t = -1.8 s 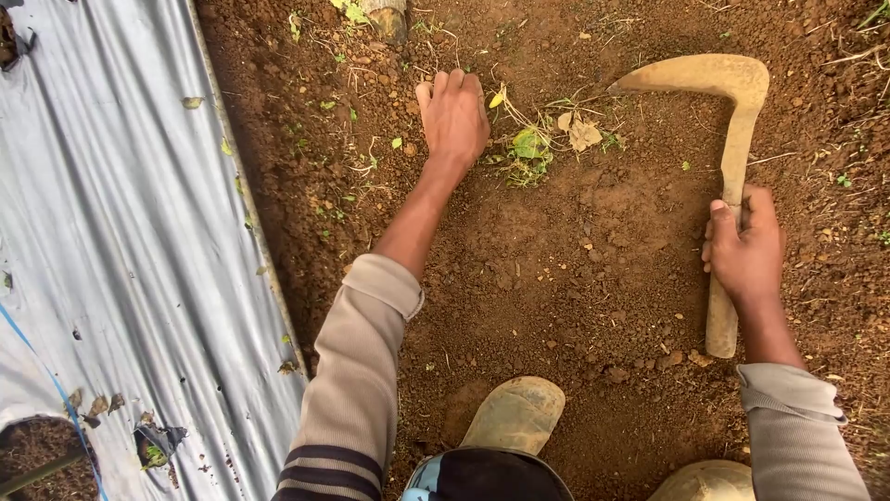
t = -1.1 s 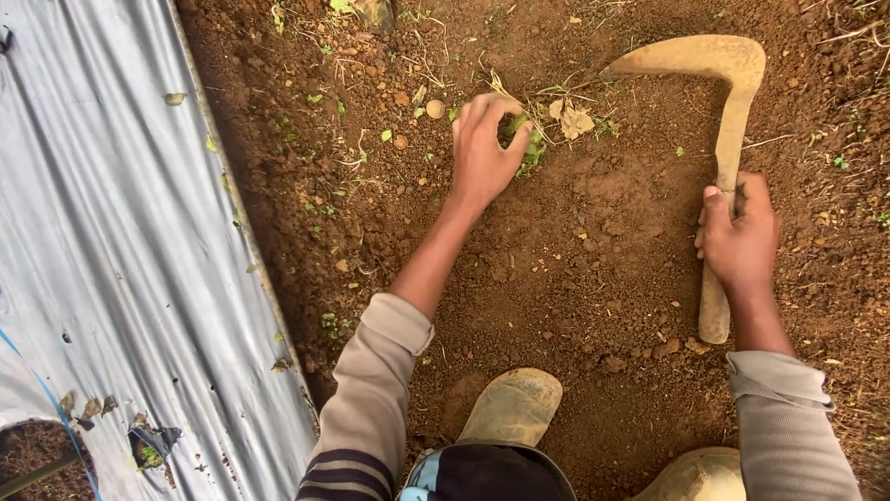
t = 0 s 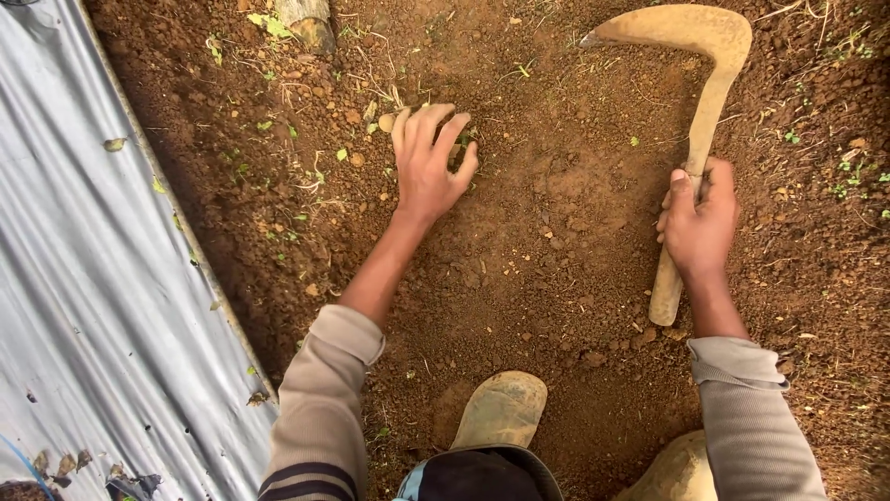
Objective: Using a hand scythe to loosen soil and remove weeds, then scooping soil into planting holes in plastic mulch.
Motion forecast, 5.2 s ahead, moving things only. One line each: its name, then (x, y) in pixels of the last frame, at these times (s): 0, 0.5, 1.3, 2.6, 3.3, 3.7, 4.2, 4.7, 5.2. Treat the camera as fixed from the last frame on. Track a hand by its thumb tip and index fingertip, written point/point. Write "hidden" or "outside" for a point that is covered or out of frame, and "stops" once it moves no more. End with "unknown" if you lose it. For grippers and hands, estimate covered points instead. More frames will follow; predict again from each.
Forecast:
hand sickle with wooden handle: (701, 132) (704, 130) (715, 133) (753, 234) (689, 277) (733, 186) (730, 171) (706, 171) (699, 199)
clump of pulled weeds and leaves: (431, 136) (419, 160) (427, 166) stops
left hand: (473, 140)/(467, 115) (521, 135)/(489, 84) (600, 102)/(573, 40) (594, 185)/(589, 141) (588, 188)/(583, 149) (589, 187)/(572, 139) (586, 185)/(564, 140) (583, 184)/(560, 141) (574, 181)/(546, 141)
right hand: (681, 172)/(683, 173) (683, 174)/(684, 175) (694, 174)/(703, 168) (710, 272)/(715, 256) (661, 317)/(663, 302) (701, 220)/(707, 204) (702, 206)/(708, 191) (686, 213)/(686, 199) (688, 238)/(686, 236)

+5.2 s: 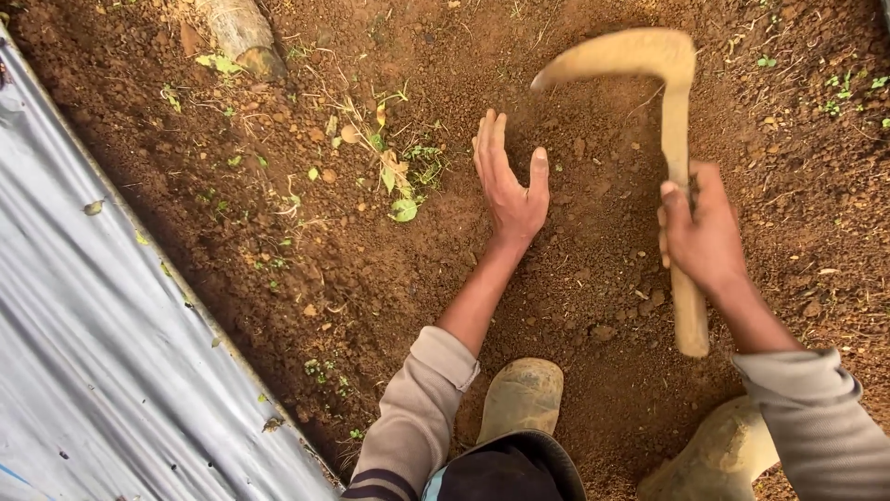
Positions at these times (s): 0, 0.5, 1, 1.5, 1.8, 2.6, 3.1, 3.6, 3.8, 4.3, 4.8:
hand sickle with wooden handle: (674, 143) (666, 147) (678, 164) (636, 183) (682, 122) (639, 199) (659, 195) (714, 105) (630, 138) (622, 149) (685, 125)
left hand: (537, 151)/(502, 117) (527, 151)/(491, 121) (518, 150)/(487, 120) (491, 157)/(472, 123) (498, 151)/(484, 119) (492, 169)/(476, 139) (490, 175)/(479, 145) (577, 220)/(575, 192) (546, 212)/(543, 185) (503, 198)/(481, 170) (538, 203)/(524, 171)
right hand: (670, 186)/(669, 185) (668, 188)/(664, 185) (682, 211)/(681, 211) (650, 228)/(644, 229) (676, 161)/(673, 163) (653, 240)/(645, 242) (665, 235)/(664, 240) (701, 143)/(700, 144) (639, 180)/(637, 186) (633, 192)/(629, 189) (680, 170)/(680, 174)

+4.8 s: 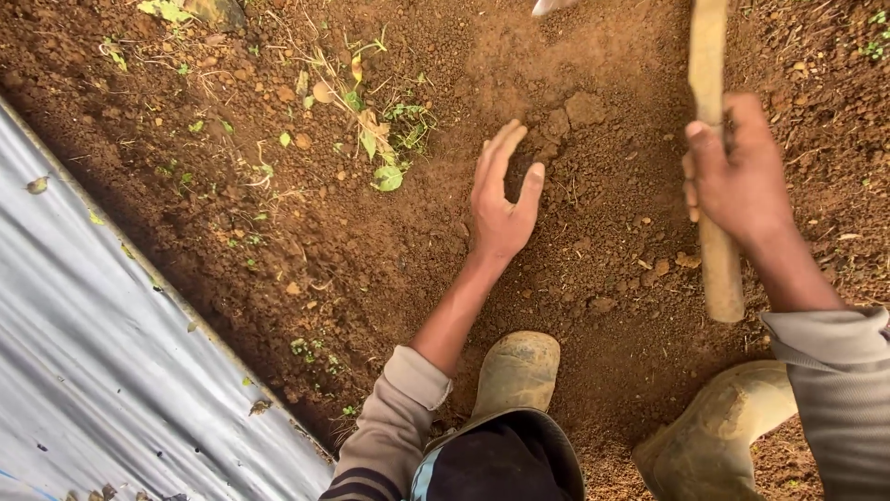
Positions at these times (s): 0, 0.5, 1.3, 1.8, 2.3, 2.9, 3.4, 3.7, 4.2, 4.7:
hand sickle with wooden handle: (706, 72) (730, 172) (825, 170) (800, 182) stops
handful of loose brown soil: hidden hidden hidden (606, 219) (619, 183) (610, 156) (611, 180) (670, 146) outside outside
left hand: (537, 168)/(520, 131) (551, 149)/(548, 105) (604, 191)/(652, 171) (571, 249)/(545, 190) (611, 195)/(577, 132) (604, 170)/(603, 118) (586, 168)/(604, 137) (640, 138)/(660, 95) unknown
right hand: (700, 126)/(699, 131) (743, 223)/(752, 222) (788, 209)/(855, 175) (618, 297)/(652, 248) (640, 213)/(682, 163) (629, 166)/(627, 120) (636, 177)/(644, 132) (715, 152)/(732, 98) unknown

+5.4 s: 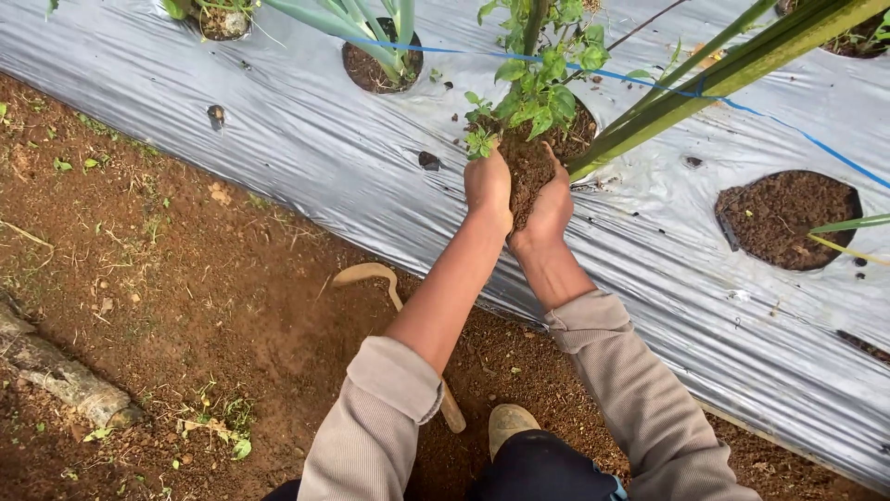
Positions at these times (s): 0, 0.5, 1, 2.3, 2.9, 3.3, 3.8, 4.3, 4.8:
handful of loose brown soil: (527, 170) (534, 139) (533, 158) stops
left hand: (494, 143)/(497, 156) (498, 97)/(513, 112) (512, 138)/(496, 129) (519, 224)/(529, 202) (471, 215)/(479, 187) (485, 195)/(496, 166) (506, 196)/(501, 180) (486, 169)/(483, 161) (491, 168)/(478, 168)
right hand: (559, 163)/(535, 158) (607, 89)/(600, 89) (563, 206)/(581, 167) (608, 190)/(600, 178) (507, 236)/(506, 196) (488, 281)/(481, 264) (536, 245)/(528, 234) (609, 149)/(589, 121) (585, 123)/(576, 121)

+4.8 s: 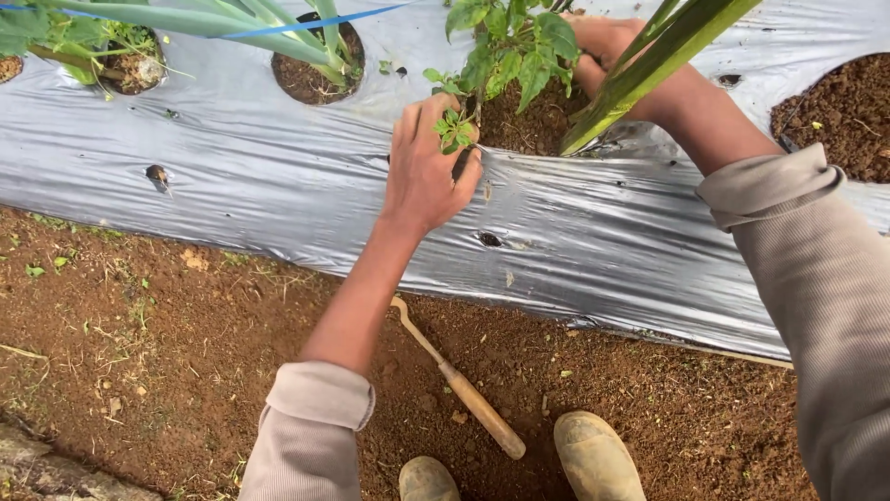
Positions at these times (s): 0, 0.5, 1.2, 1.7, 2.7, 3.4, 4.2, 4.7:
left hand: (477, 149)/(462, 153) (488, 151)/(479, 153) (558, 162)/(527, 95) (520, 185)/(512, 127) (526, 177)/(525, 170) (531, 174)/(533, 148) (547, 201)/(544, 158) (542, 175)/(543, 167)
right hand: (581, 60)/(569, 61) (564, 39)/(600, 59) (578, 69)/(565, 69) (603, 60)/(563, 41) (592, 110)/(547, 94) (589, 74)/(542, 55) (617, 152)/(594, 139) (616, 146)/(609, 134)

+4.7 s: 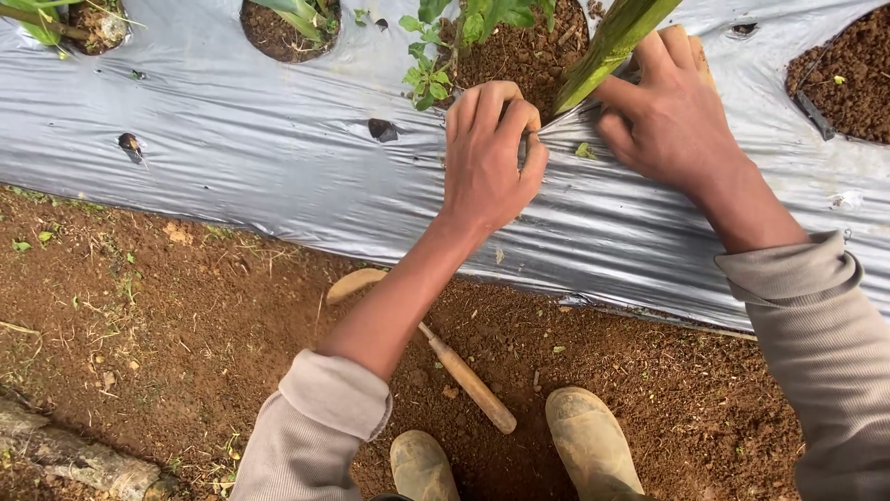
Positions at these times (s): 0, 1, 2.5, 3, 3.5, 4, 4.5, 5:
left hand: (531, 140)/(531, 131) (492, 131)/(462, 70) (489, 126)/(471, 86) (483, 128)/(475, 96) (472, 80)/(456, 66) (463, 98)/(464, 68) (471, 164)/(396, 118) (527, 149)/(502, 83)
right hand: (613, 107)/(605, 94) (615, 98)/(616, 104) (538, 26)/(533, 18) outside (592, 21)/(559, 9) (592, 25)/outside (595, 25)/(568, 2) (596, 22)/(576, 3)

